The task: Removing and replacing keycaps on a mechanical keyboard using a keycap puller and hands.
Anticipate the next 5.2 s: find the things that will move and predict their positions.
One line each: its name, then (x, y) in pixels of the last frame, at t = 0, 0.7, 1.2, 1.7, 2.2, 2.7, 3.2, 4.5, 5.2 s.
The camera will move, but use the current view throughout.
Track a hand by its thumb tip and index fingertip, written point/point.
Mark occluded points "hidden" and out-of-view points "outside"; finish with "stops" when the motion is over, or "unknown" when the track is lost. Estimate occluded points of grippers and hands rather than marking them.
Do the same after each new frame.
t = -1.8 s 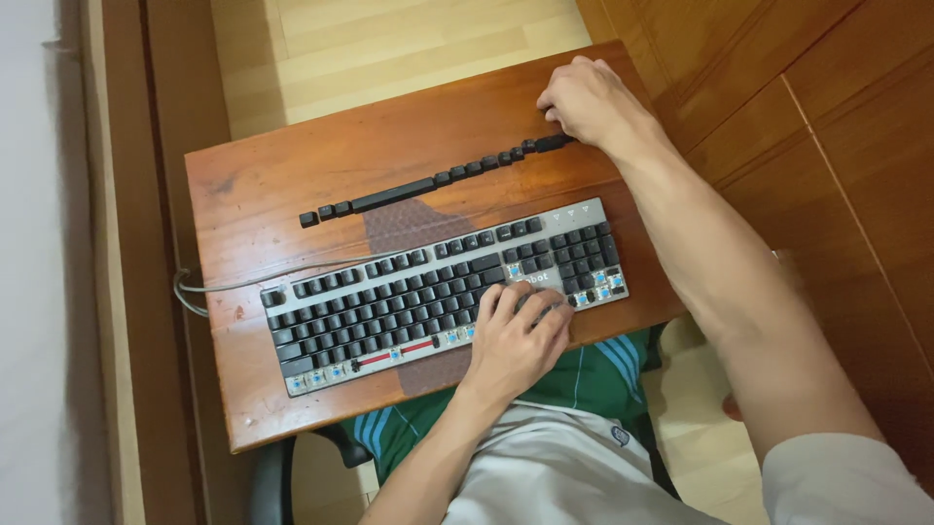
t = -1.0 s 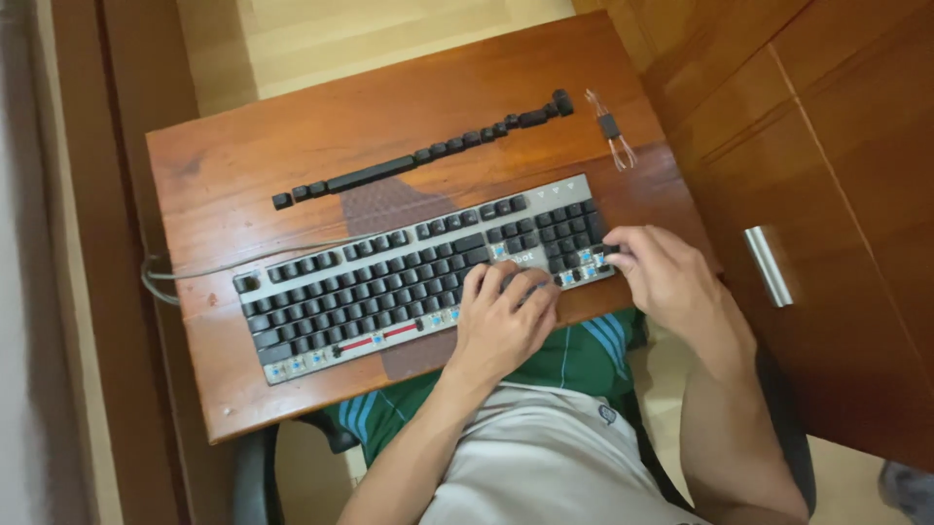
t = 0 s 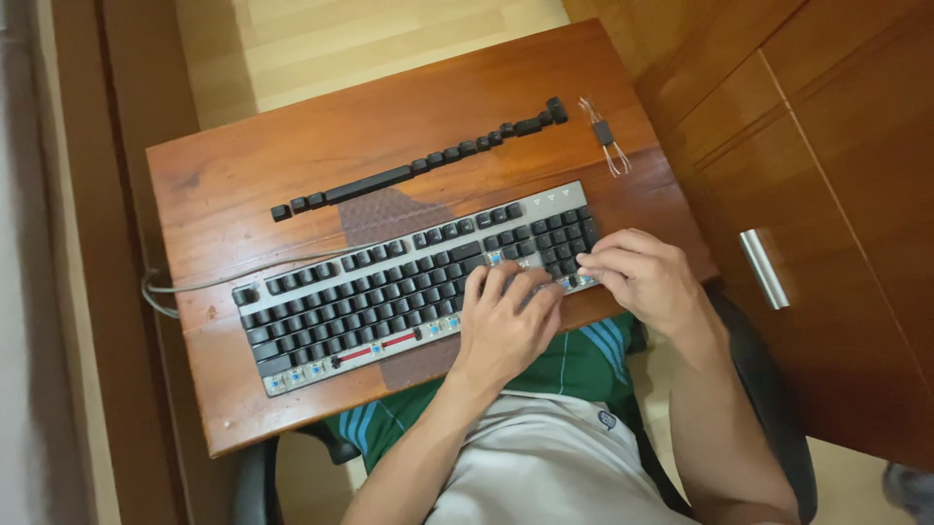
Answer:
tall black keycap: (556, 109) (556, 109) (556, 109) (554, 108) (562, 108) (610, 239) (612, 263) stops
left hand: (556, 294)/(556, 292) (576, 252)/(579, 183) (581, 254)/(572, 174) (583, 258)/(572, 178) (584, 258)/(573, 176) (583, 257)/(573, 173) (600, 251)/(573, 176) (594, 254)/(583, 174) (599, 265)/(584, 196)
right hand: (585, 268)/(583, 267) (606, 292)/(579, 265) (587, 187)/(588, 167) (554, 120)/(562, 109) (560, 116)/(570, 116) (615, 251)/(625, 245) (609, 269)/(617, 269) (595, 283)/(598, 267) (597, 283)/(602, 269)

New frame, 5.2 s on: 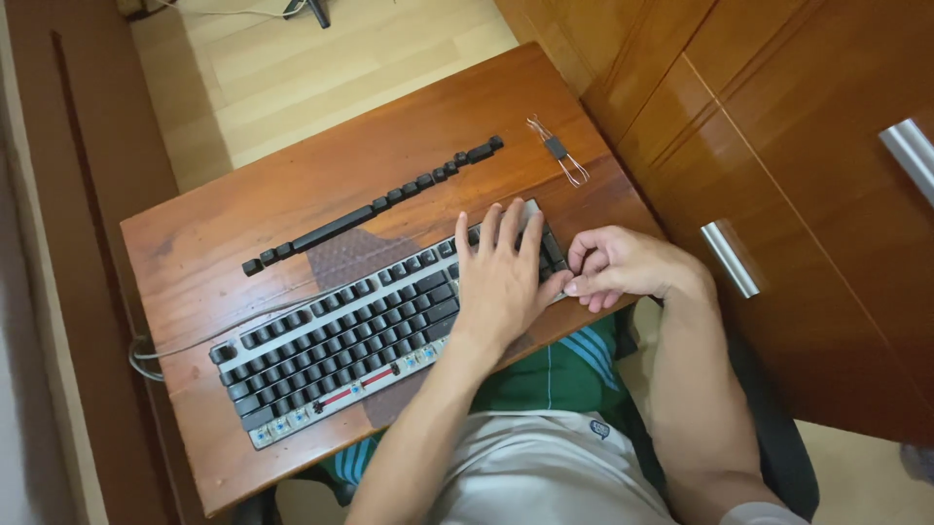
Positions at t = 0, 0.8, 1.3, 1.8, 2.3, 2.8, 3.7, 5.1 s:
small black keycap: (495, 143) (499, 144) (507, 142) (557, 273) (555, 290) (555, 294) (557, 293) hidden
wide black keycap: (480, 152) (480, 152) (480, 152) (480, 152) (480, 152) (480, 152) (480, 152) (544, 283)
left hand: (564, 278)/(538, 214) (549, 309)/(561, 292) (557, 303)/(556, 290) (553, 301)/(548, 290) (550, 297)/(541, 292) (550, 295)/(539, 290) (536, 313)/(527, 304) (526, 318)/(517, 306)
right hand: (567, 294)/(572, 279) (506, 156)/(498, 131) (507, 149)/(508, 140) (562, 273)/(554, 265) (561, 293)/(564, 293) (564, 292)/(577, 305) (574, 306)/(592, 319) (550, 285)/(541, 277)

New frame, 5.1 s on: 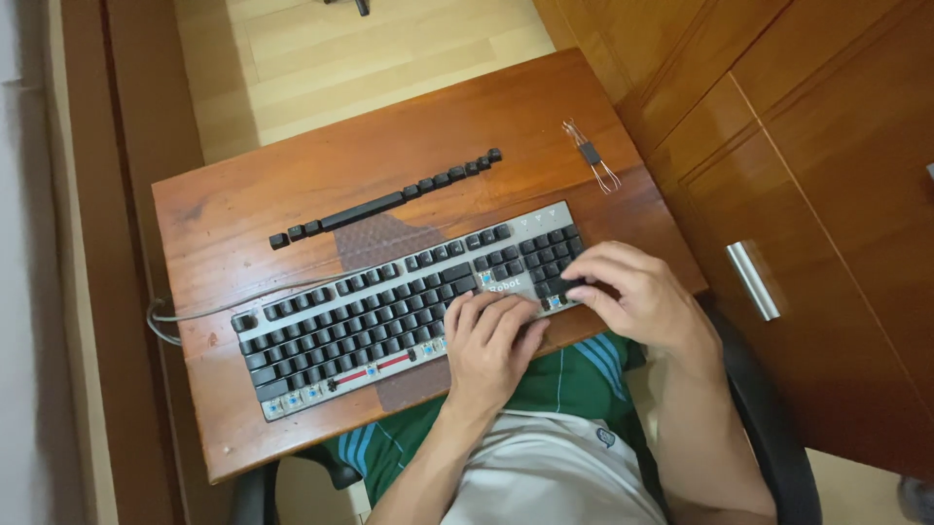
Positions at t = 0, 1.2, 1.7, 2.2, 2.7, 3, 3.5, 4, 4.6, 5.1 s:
wide black keycap: (566, 284) (564, 301) (561, 301) (562, 298) (559, 301) stops
small black keycap: (495, 155) (495, 155) (495, 155) (495, 155) (495, 155) (495, 155) (506, 154) (540, 299) (531, 311) (527, 312)
left hand: (544, 318)/(537, 304) (541, 304)/(537, 302) (555, 320)/(547, 309) (548, 300)/(541, 304) (547, 322)/(556, 305) (545, 316)/(550, 301) (537, 317)/(541, 301) (522, 322)/(519, 315) stops
right hand: (571, 287)/(563, 278) (569, 307)/(575, 316) (570, 312)/(593, 331) (575, 317)/(603, 339) (552, 290)/(536, 263) (525, 179)/(520, 159) (508, 163)/(507, 151) (546, 303)/(540, 291) (540, 312)/(533, 302) (537, 315)/(536, 311)

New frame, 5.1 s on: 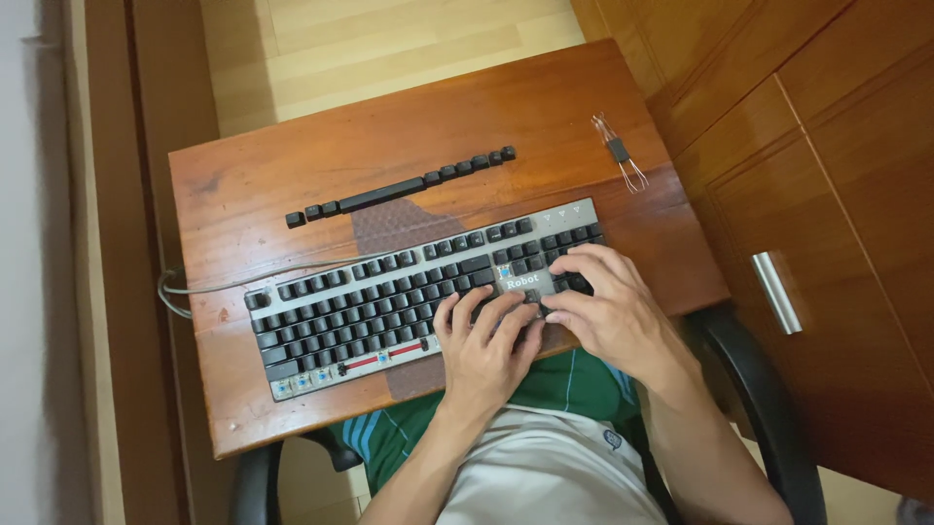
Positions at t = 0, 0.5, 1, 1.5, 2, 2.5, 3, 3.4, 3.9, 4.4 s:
small black keycap: (508, 152) (508, 152) (508, 152) (508, 152) (508, 152) (519, 159) (541, 296) (533, 313) stops
left hand: (536, 318)/(533, 311) (532, 314)/(520, 290) (436, 339)/(368, 288) (368, 354)/(288, 302) (434, 330)/(383, 304) (527, 321)/(520, 303) (524, 314)/(519, 306) stops
right hand: (554, 313)/(553, 309) (546, 317)/(554, 318) (546, 329)/(547, 312) (546, 322)/(554, 300) (563, 197)/(567, 183) (522, 168)/(521, 152) (540, 299)/(537, 283) (535, 313)/(533, 303) (535, 315)/(534, 317) (536, 310)/(531, 315)

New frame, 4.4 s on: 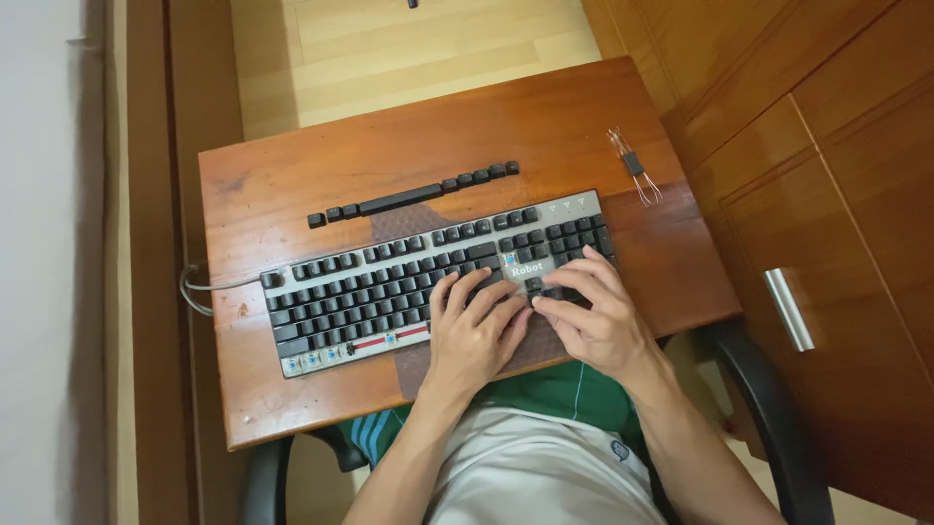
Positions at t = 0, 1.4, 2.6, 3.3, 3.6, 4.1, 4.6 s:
small black keycap: (512, 168) (512, 167) (517, 305) (514, 308) (516, 306) stops
small black keycap: (498, 171) (498, 171) (498, 171) (498, 171) (498, 171) (499, 172) (491, 216)
left hand: (527, 307)/(523, 303) (528, 307)/(523, 301) (502, 298)/(500, 293) (493, 300)/(497, 296) (493, 304)/(498, 298) (495, 304)/(498, 300) (490, 306)/(488, 289)
right hand: (542, 300)/(537, 305) (509, 181)/(501, 155) (523, 311)/(522, 299) (521, 312)/(530, 319) (524, 314)/(532, 316) (503, 185)/(499, 164) (497, 219)/(493, 207)

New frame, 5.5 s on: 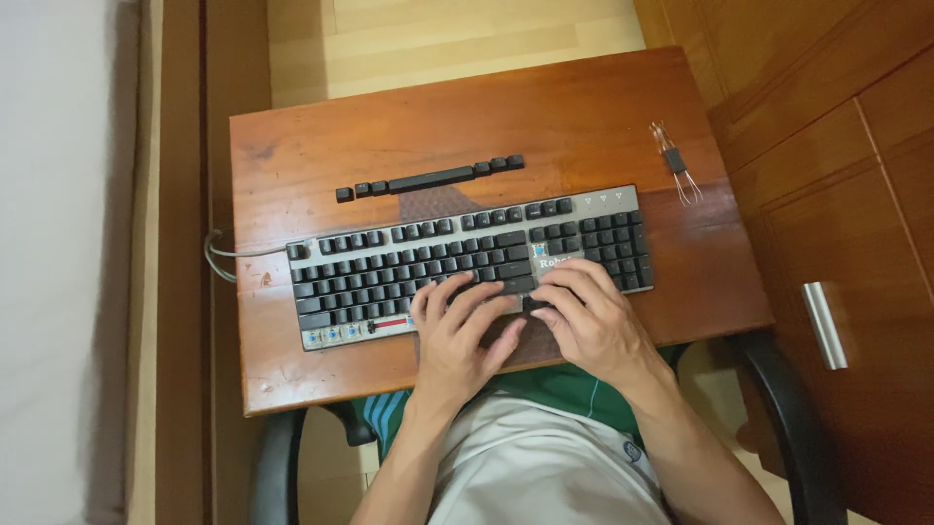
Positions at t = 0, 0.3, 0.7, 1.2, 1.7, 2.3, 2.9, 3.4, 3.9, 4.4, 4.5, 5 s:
small black keycap: (515, 160) (515, 160) (515, 160) (515, 160) (515, 160) (515, 160) (520, 163) (521, 271) (508, 308) stops
left hand: (521, 321)/(514, 302) (521, 309)/(521, 299) (522, 310)/(525, 304) (521, 309)/(522, 308) (517, 311)/(519, 310) (512, 312)/(518, 308) (510, 309)/(509, 308) (488, 303)/(491, 297) (502, 304)/(494, 304) (501, 302)/(494, 303) (500, 299)/(493, 301) (497, 306)/(495, 303)
right hand: (536, 306)/(534, 292) (538, 303)/(533, 291) (536, 301)/(533, 294) (538, 305)/(529, 306) (537, 304)/(529, 305) (540, 231)/(543, 229) (521, 172)/(522, 156) (522, 275)/(518, 263) (518, 308)/(514, 304) (518, 304)/(511, 304) (518, 306)/(510, 306) (527, 302)/(509, 302)

